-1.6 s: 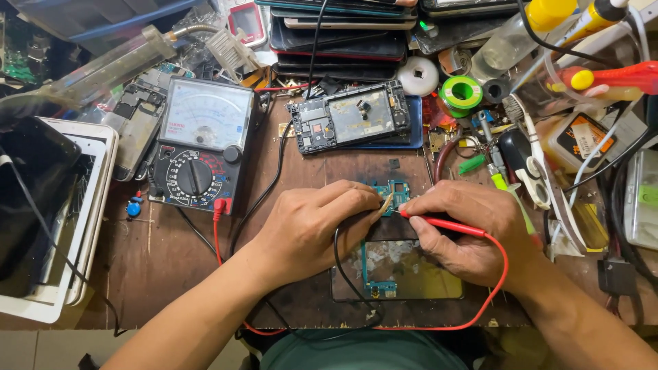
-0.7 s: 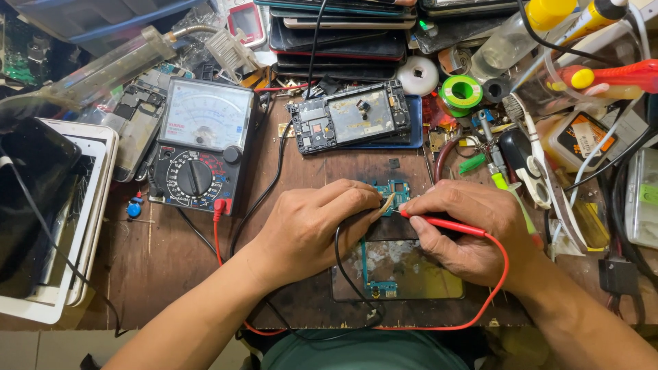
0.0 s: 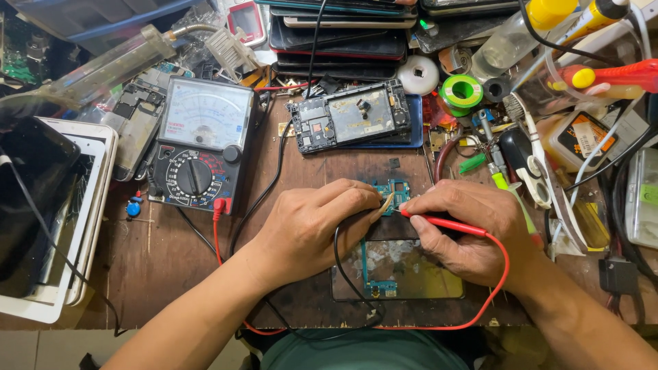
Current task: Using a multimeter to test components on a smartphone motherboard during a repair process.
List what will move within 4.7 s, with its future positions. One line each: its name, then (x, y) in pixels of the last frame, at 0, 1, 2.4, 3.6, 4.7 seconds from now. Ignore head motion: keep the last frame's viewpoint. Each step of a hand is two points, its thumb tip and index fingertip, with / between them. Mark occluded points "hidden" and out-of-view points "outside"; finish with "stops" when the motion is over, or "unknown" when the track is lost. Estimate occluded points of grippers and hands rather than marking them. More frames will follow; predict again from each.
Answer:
red multimeter probe: (444, 223) (459, 204) (452, 208) (440, 209) (436, 207)
black multimeter probe: (356, 216) (333, 199) stops
left hand: (379, 213)/(376, 205) (349, 196)/(349, 192) (353, 201)/(349, 199) (357, 198)/(352, 198) (356, 196)/(347, 199)
right hand: (415, 216)/(406, 212) (427, 206)/(420, 195) (418, 200)/(411, 192) (406, 203)/(404, 199) (402, 204)/(399, 198)

